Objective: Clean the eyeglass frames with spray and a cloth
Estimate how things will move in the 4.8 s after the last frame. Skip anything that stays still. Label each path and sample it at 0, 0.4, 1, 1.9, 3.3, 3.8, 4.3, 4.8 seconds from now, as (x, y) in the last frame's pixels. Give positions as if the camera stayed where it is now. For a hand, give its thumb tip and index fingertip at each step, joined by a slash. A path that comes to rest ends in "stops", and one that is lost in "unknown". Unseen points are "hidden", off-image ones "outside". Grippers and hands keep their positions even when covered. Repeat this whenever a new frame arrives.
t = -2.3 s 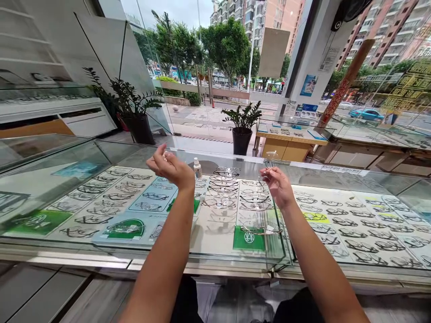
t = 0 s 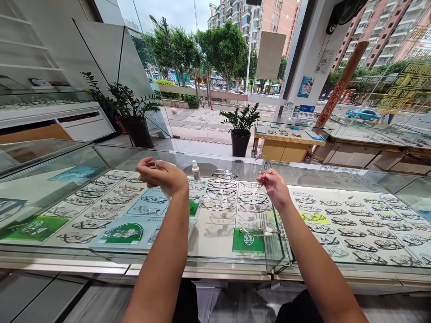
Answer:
beige cleaning cloth: (162, 184) (179, 189) stops
thin metal eyeglasses: (264, 170) (261, 176) (255, 182) (260, 134) stops
left hand: (160, 168)/(153, 160) (221, 165)/(209, 151) (254, 187)/(247, 169) (252, 140)/(236, 129) (263, 144)/(245, 131) (263, 144)/(246, 133) (265, 144)/(247, 132) (259, 143)/(246, 133)
right hand: (265, 175)/(265, 178) (263, 177)/(263, 180) (264, 182)/(262, 187) (270, 145)/(280, 134) (278, 147)/(283, 136) (276, 148)/(284, 135) (275, 149)/(280, 138) (276, 142)/(284, 128)

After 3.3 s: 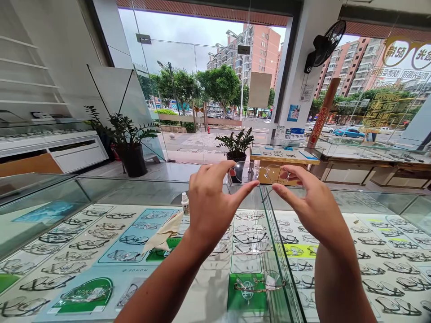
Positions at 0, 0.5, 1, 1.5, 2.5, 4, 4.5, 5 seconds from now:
left hand: (258, 182)/(238, 169) (258, 182)/(240, 169) (260, 182)/(241, 169) (255, 179)/(240, 168) (258, 179)/(241, 163) (252, 175)/(237, 154) (252, 175)/(239, 155) (257, 183)/(253, 163)
right hand: (275, 185)/(279, 169) (273, 185)/(281, 168) (272, 185)/(276, 171) (273, 179)/(279, 163) (275, 180)/(281, 161) (293, 161)/(280, 164) (292, 162)/(282, 163) (275, 177)/(270, 174)

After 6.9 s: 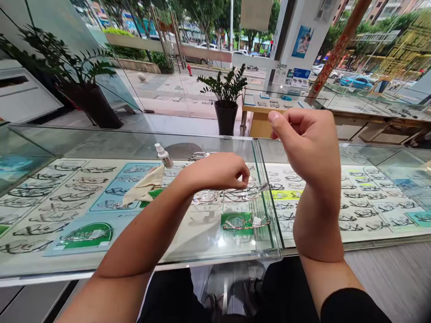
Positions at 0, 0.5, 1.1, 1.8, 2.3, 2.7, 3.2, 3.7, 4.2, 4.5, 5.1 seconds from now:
thin metal eyeglasses: (246, 191) (244, 205) (240, 209) stops
thin metal eyeglasses: hidden hidden (249, 185) (241, 138) (240, 112) (241, 113) (230, 102) (182, 72) (194, 68) (191, 66) (203, 72)
clear plastic temple sleeve: hidden hidden hidden hidden hidden (242, 117) (251, 116) (258, 103) (264, 108) (254, 111) (252, 104)
left hand: (243, 185)/(242, 190) (246, 204)/(248, 204) (243, 195)/(241, 194) (238, 141)/(232, 148) (238, 121)/(234, 131) (240, 121)/(236, 130) (234, 108)/(228, 116) (186, 68)/(184, 86) (197, 76)/(193, 88) (196, 75)/(192, 85) (208, 81)/(203, 89)
right hand: (269, 111)/(276, 141) (263, 117)/(270, 145) (249, 117)/(271, 149) (270, 102)/(277, 139) (243, 124)/(245, 131) (245, 124)/(249, 131) (254, 120)/(260, 129) (263, 104)/(263, 115) (265, 102)/(275, 119) (249, 112)/(252, 123) (248, 132)/(246, 148)

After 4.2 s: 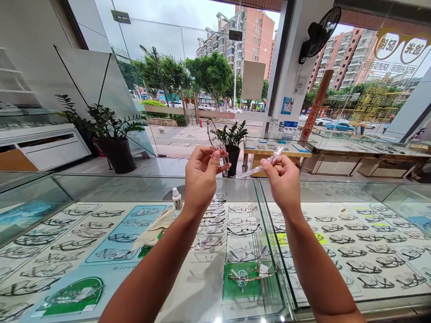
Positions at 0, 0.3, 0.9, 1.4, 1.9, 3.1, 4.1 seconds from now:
small white spray bottle: (177, 199) (177, 199) (177, 199) (177, 199) (177, 199) (177, 199) (182, 191)
thin metal eyeglasses: (220, 147) (219, 147) (225, 149) (238, 153) (240, 154) (244, 183) (260, 190)
clear plastic temple sleeve: (261, 165) (255, 167) (253, 170) (263, 172) (253, 177) (287, 217) (287, 217)
left hand: (222, 152)/(217, 156) (222, 152)/(217, 155) (228, 154)/(224, 156) (239, 164)/(239, 163) (240, 165)/(240, 164) (243, 191)/(240, 194) (190, 192)/(188, 187)
right hand: (262, 161)/(270, 170) (251, 166)/(254, 172) (252, 182)/(251, 191) (246, 188)/(238, 162) (255, 176)/(261, 150) (238, 197)/(233, 194) (260, 196)/(253, 198)

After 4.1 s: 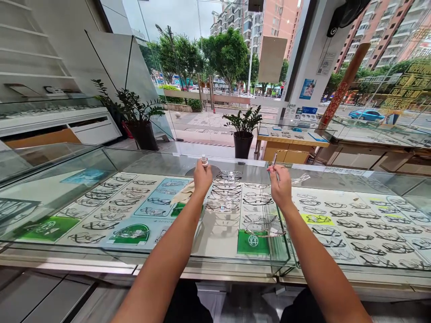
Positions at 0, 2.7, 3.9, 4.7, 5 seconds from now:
beige cleaning cloth: (183, 194) (183, 194) hidden (225, 176) (238, 181)
thin metal eyeglasses: (274, 165) (267, 170) (264, 177) (259, 182) (251, 184)
right hand: (273, 170)/(266, 173) (264, 172)/(260, 178) (262, 175)/(257, 180) (260, 175)/(255, 180) (254, 179)/(249, 185)

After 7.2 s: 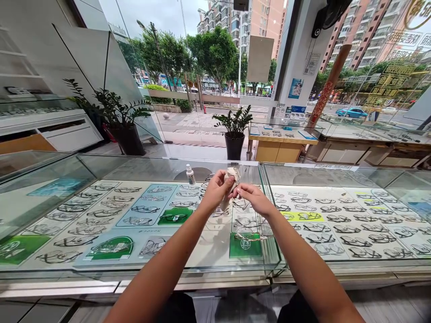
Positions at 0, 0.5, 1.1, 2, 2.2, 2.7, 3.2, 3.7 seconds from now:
beige cleaning cloth: (230, 184) (235, 186) (232, 188) (234, 186) (232, 190) (232, 188) (232, 190) (237, 189)
thin metal eyeglasses: (235, 187) (234, 189) (234, 190) (235, 192) (233, 192) (234, 190) (234, 189) (248, 178)
left hand: (235, 176)/(232, 177) (238, 181)/(236, 184) (231, 174)/(234, 182) (237, 179)/(234, 180) (230, 173)/(233, 184) (231, 174)/(233, 184) (231, 173)/(234, 181) (236, 179)/(239, 187)
right hand: (237, 189)/(235, 198) (235, 191)/(233, 199) (235, 191)/(231, 196) (233, 196)/(233, 192) (234, 195)/(234, 194) (235, 193)/(234, 192) (233, 195)/(232, 191) (251, 177)/(249, 179)

